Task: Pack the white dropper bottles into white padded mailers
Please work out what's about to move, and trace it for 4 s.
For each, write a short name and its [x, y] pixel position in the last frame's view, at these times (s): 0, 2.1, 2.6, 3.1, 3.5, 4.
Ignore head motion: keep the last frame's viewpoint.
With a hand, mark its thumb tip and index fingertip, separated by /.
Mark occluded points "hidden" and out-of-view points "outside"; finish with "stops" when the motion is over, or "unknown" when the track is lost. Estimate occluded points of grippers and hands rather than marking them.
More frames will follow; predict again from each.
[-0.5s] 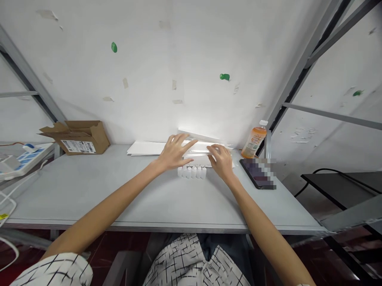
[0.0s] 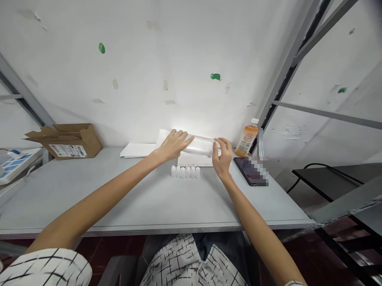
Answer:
white padded mailer: [187, 144] [184, 141] [186, 147] [147, 143] [147, 150] [144, 149]
left hand: [177, 144]/[192, 138] [179, 135]/[189, 136] [176, 144]/[187, 141] [139, 147]/[148, 137] [152, 155]/[146, 146] [156, 151]/[157, 150]
right hand: [214, 145]/[212, 141] [213, 152]/[212, 156] unknown

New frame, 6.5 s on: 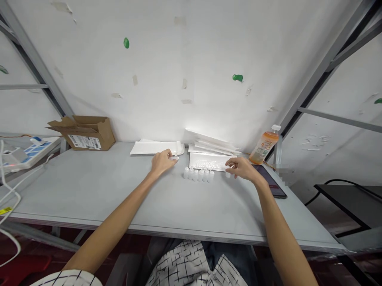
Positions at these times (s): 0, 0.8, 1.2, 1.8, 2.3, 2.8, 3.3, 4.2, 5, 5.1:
white padded mailer: [214, 163] [214, 163] [214, 163] [214, 163] [214, 163] [214, 163] [214, 163] [214, 161] [213, 147] [211, 146]
small white dropper bottle: [175, 158] [175, 160] [177, 170] [180, 171] stops
small white dropper bottle: [228, 172] [222, 175] [218, 174] stops
left hand: [174, 160]/[171, 159] [177, 166]/[175, 162] [178, 176]/[178, 170] [182, 177]/[181, 174] [185, 180]/[183, 176] [186, 181]/[183, 175] [186, 181]/[186, 170] [179, 167]/[180, 155] [174, 142]/[173, 142] [172, 138]/[171, 137]
right hand: [225, 170]/[227, 167] [222, 182]/[221, 176] [217, 182]/[211, 168] [211, 181]/[209, 170] [210, 180]/[208, 173] [210, 179]/[209, 168] [232, 163]/[230, 161] [225, 166]/[223, 162] [227, 154]/[225, 153] [226, 153]/[223, 152]

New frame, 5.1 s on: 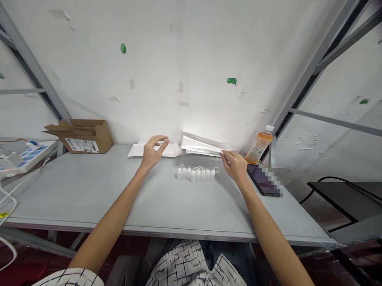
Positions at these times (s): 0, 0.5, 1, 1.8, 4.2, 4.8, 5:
white padded mailer: [207, 147] [197, 147] [200, 139] [209, 134] [155, 149] stops
small white dropper bottle: hidden hidden hidden hidden [225, 162] [204, 167] [203, 170]
left hand: [168, 140]/[168, 139] [193, 153]/[209, 139] [196, 139]/[209, 137] [214, 140]/[218, 139] [162, 153]/[158, 144] [193, 164]/[196, 161] [197, 177]/[200, 169]
right hand: [222, 154]/[219, 153] [218, 156]/[213, 152] [230, 152]/[226, 151] [228, 158]/[226, 160] [225, 150]/[229, 161] [200, 165]/[208, 166] [193, 173]/[197, 171]

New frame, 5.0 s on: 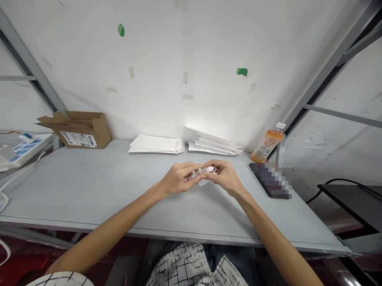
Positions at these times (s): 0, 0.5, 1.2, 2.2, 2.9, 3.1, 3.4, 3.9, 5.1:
small white dropper bottle: [198, 172] [186, 160] [170, 159] [174, 169] [177, 170] stops
small white dropper bottle: [209, 170] [222, 165] [228, 171] [225, 174] stops
left hand: [203, 177]/[205, 168] [190, 159]/[193, 152] [173, 165]/[170, 161] [172, 175]/[175, 172] [183, 180]/[182, 173] [184, 180]/[181, 173] [184, 181]/[182, 173] [177, 180]/[184, 165] [173, 163]/[175, 160]
right hand: [198, 173]/[202, 170] [213, 164]/[214, 158] [230, 174]/[225, 167] [223, 182]/[219, 176] [217, 180]/[216, 176] [216, 180]/[216, 178] [216, 180]/[217, 178] [224, 186]/[217, 170] [224, 134]/[219, 131]

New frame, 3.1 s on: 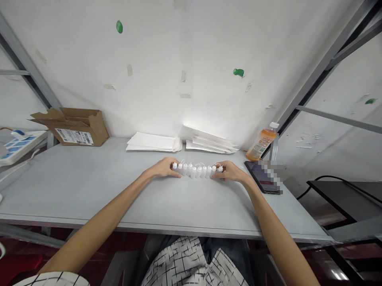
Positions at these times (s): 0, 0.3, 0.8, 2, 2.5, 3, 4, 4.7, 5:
white padded mailer: [208, 133] [208, 133] [208, 133] [205, 132] [195, 139] [187, 133] [207, 127] [165, 123] [152, 137]
left hand: [182, 177]/[178, 171] [182, 178]/[179, 171] [175, 177]/[182, 163] [171, 161]/[173, 158] [191, 148]/[189, 129] [182, 137]/[196, 127] [211, 130]/[209, 131] [170, 126]/[169, 121] [162, 141]/[158, 132]
right hand: [213, 177]/[213, 175] [213, 177]/[213, 175] [221, 182]/[214, 168] [221, 133]/[216, 130] [216, 144]/[206, 139] [215, 141]/[214, 136] [231, 149]/[230, 151] [236, 145]/[239, 151] [235, 146]/[239, 152]

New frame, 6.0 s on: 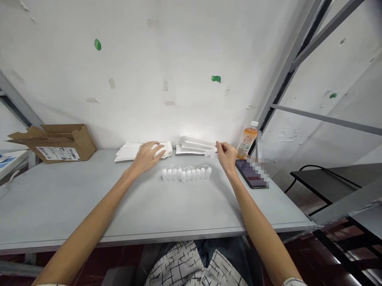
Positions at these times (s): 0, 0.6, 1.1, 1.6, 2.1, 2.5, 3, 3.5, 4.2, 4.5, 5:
small white dropper bottle: hidden [182, 169] [177, 162] [148, 146] [150, 163] [154, 171] [156, 173] [159, 173] [160, 173] [160, 173] [157, 174]
small white dropper bottle: [215, 152] [189, 166] [186, 159] [221, 145] [219, 168] [220, 169] [215, 171] stops
left hand: [164, 150]/[166, 148] [193, 174]/[188, 178] [187, 165]/[185, 169] [153, 143]/[154, 146] [153, 167]/[152, 166] [155, 178]/[155, 175] [157, 182]/[159, 177] [160, 183]/[163, 176] [161, 182]/[159, 178] [159, 182]/[158, 178] [158, 182]/[160, 177]
right hand: [217, 143]/[216, 149] [189, 156]/[189, 164] [187, 160]/[187, 157] [218, 146]/[219, 145] [219, 173]/[218, 168] [218, 177]/[217, 172] [216, 178]/[210, 174] [212, 178]/[208, 174] [209, 178]/[207, 172] stops

